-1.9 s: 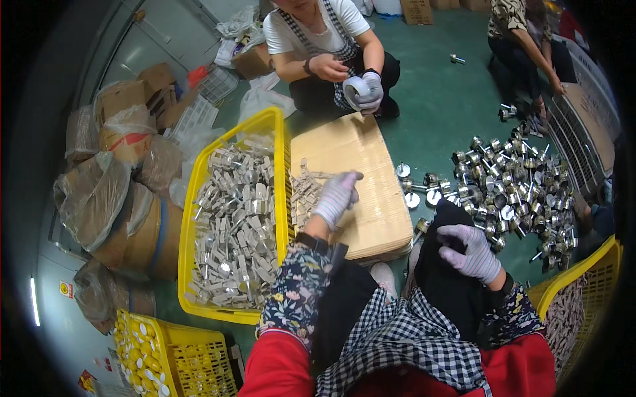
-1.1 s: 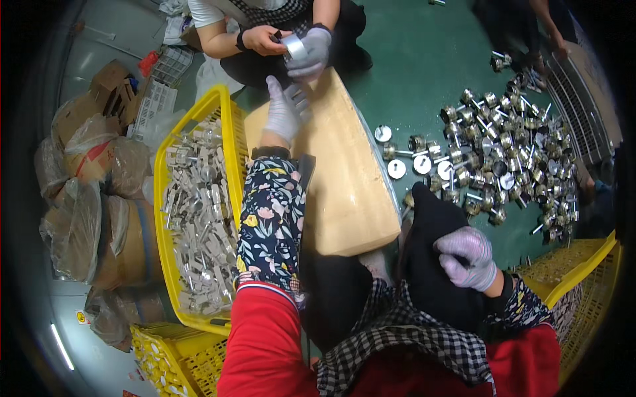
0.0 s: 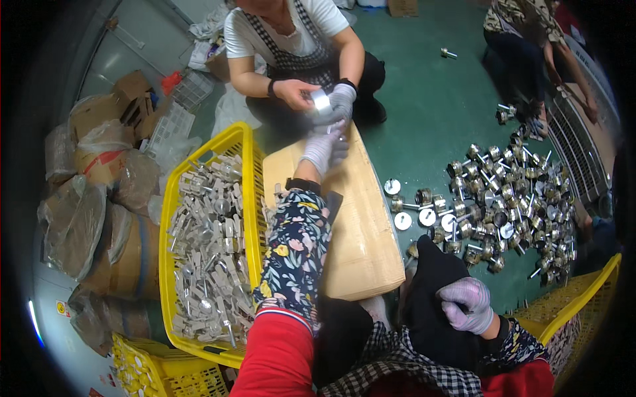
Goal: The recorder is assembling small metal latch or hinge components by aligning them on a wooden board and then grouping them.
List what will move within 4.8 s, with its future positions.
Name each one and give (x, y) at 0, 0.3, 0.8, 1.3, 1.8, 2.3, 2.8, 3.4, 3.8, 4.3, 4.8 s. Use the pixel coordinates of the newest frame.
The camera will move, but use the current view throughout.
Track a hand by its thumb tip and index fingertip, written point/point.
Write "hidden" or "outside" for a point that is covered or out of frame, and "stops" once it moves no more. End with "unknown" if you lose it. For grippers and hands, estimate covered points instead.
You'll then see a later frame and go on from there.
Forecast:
grey metal latch: hidden hidden (297, 271) (292, 248) (357, 247) (381, 250) (378, 252) (378, 253) (380, 252) (380, 260) (380, 260)
left hand: (343, 125)/(342, 135) (356, 164)/(364, 170) (384, 273)/(390, 273) (388, 277)/(394, 266) (390, 273)/(393, 272) (388, 277)/(394, 279) (388, 278)/(395, 279) (390, 278)/(396, 280) (390, 276)/(396, 279) (397, 272)/(404, 264) (400, 271)/(410, 264)
right hand: (445, 303)/(443, 297) (455, 291)/(455, 282) (368, 281)/(373, 269) (300, 251)/(301, 244) (371, 241)/(362, 224) (401, 240)/(399, 237) (392, 241)/(393, 240) (392, 246)/(398, 238) (395, 247)/(410, 229) (293, 268)/(282, 259) (307, 264)/(303, 251)

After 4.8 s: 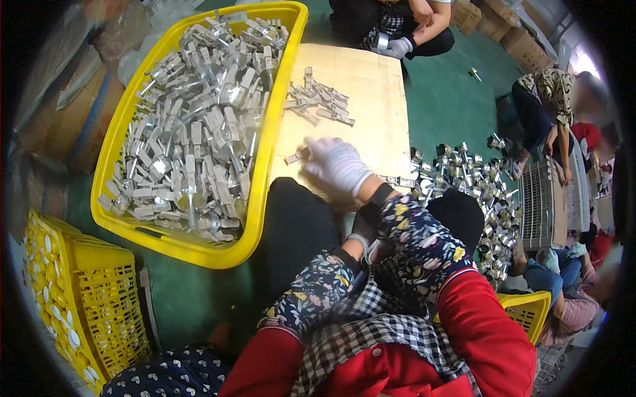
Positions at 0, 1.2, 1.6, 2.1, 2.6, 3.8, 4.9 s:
grey metal latch: hidden (402, 144) (392, 162) (389, 164) (390, 165) (406, 167) (406, 167)
grey metal latch: hidden (316, 160) (316, 160) (316, 160) (316, 160) (316, 161) (388, 148)
right hand: (318, 157)/(318, 142) (404, 152)/(403, 145) (401, 161)/(400, 160) (397, 162)/(395, 162) (397, 164)/(398, 163) (316, 163)/(315, 155) (400, 145)/(400, 144)

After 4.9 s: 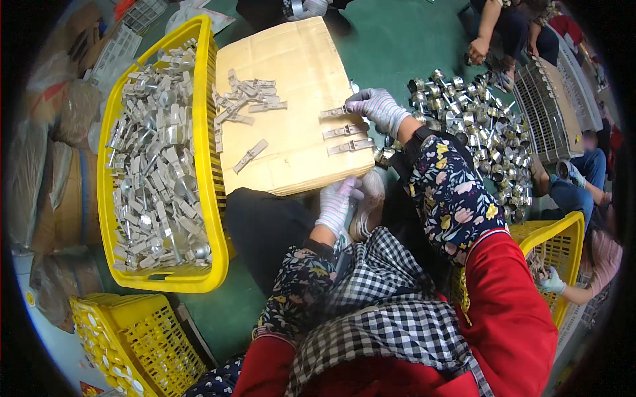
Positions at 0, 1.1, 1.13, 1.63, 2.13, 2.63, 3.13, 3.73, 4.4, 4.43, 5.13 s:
grey metal latch: (250, 156) (250, 156) (250, 156) (250, 156) (268, 137) (334, 102) (332, 103) (334, 102) stops
grey metal latch: (268, 106) (268, 106) (268, 106) (268, 106) (268, 106) (268, 106) (268, 106) (268, 106) (267, 108) (270, 106) (330, 85)
left hand: (354, 178)/(358, 183) (357, 177)/(361, 181) (357, 177)/(361, 181) (356, 179)/(361, 175) (362, 186)/(363, 179) (356, 178)/(361, 182) (354, 179)/(360, 183) (362, 178)/(368, 182) (372, 182)/(373, 177) (370, 182)/(372, 178) (358, 183)/(364, 189)
right hand: (347, 104)/(350, 102) (348, 109)/(360, 106) (349, 109)/(362, 106) (277, 144)/(276, 136) (282, 129)/(281, 121) (348, 96)/(350, 95) (345, 99)/(348, 99) (342, 85)/(354, 76) (282, 118)/(281, 112) (279, 120)/(277, 114) (342, 82)/(346, 82)

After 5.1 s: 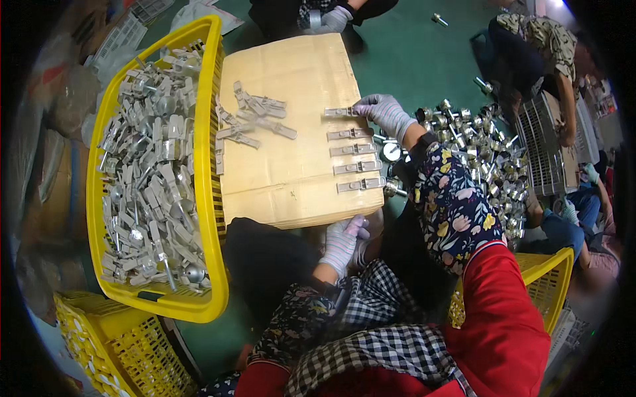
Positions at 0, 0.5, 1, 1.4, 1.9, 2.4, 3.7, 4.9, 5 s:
grey metal latch: (275, 127) (275, 127) (275, 127) (285, 120) (338, 94) (337, 102) stops
round metal foot with threaded rod: hidden hidden hidden hidden hidden hidden (406, 158) (391, 151) (368, 159)
left hand: (361, 217)/(365, 222) (358, 218)/(363, 225) (358, 216)/(364, 222) (370, 213)/(374, 218) (363, 216)/(369, 221) (360, 219)/(367, 228) (346, 216)/(347, 218) (362, 206)/(368, 216) (366, 207)/(372, 215)
right hand: (353, 110)/(357, 109) (351, 113)/(353, 112) (352, 114)/(363, 108) (298, 126)/(308, 122) (352, 91)/(355, 92) (349, 99)/(351, 98) (396, 173)/(398, 172) (390, 175)/(391, 132) (372, 177)/(372, 136)

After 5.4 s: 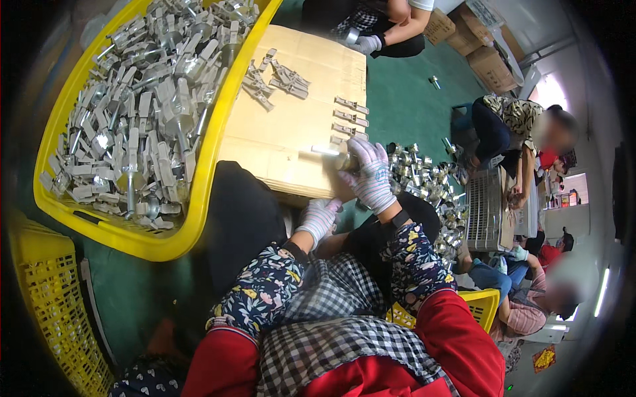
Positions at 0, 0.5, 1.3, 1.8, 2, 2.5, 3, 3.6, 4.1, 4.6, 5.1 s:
round metal foot with threaded rod: (344, 158) (336, 160) (336, 161) (336, 160) (337, 159) (343, 154) (347, 155) (348, 143) (352, 133) (347, 134) (346, 137)
left hand: (338, 202)/(339, 211) (338, 200)/(338, 209) (351, 121)/(348, 124) (338, 180)/(325, 154) (342, 173)/(325, 157) (354, 143)/(324, 149) (360, 138)/(332, 147) (335, 94)/(316, 120) (355, 134)/(334, 136) (355, 110)/(340, 123) (358, 109)/(340, 127)
right hand: (346, 175)/(351, 142) (342, 177)/(344, 142) (339, 177)/(339, 151) (341, 165)/(341, 149) (346, 155)/(344, 148) (340, 167)/(353, 129) (341, 168)/(351, 132) (345, 162)/(353, 130) (346, 154)/(349, 126) (354, 144)/(354, 101) (346, 140)/(353, 109)

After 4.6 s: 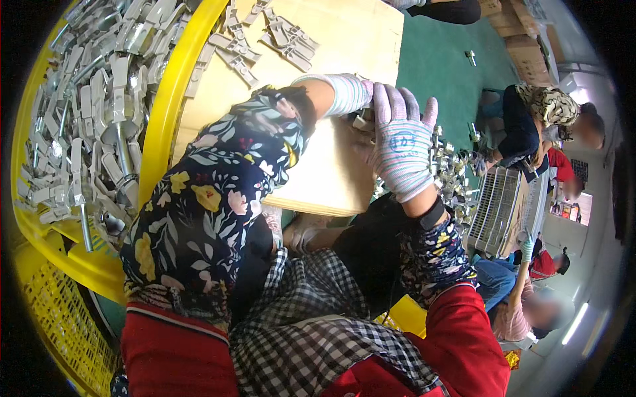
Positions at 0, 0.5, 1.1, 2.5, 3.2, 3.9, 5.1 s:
round metal foot with threaded rod: (365, 123) (362, 128) (362, 122) (373, 111) (366, 108) (369, 89) (379, 15)
left hand: (381, 92)/(357, 102) (386, 93)/(357, 110) (354, 29)/(331, 65) (373, 78)/(350, 94) (353, 34)/(337, 67) (372, 64)/(354, 77) (373, 5)/(360, 20)
right hand: (371, 136)/(383, 82) (361, 131)/(379, 93) (366, 135)/(380, 95) (370, 117)/(386, 74) (366, 127)/(378, 90) (373, 103)/(393, 64) (377, 33)/(383, 13)

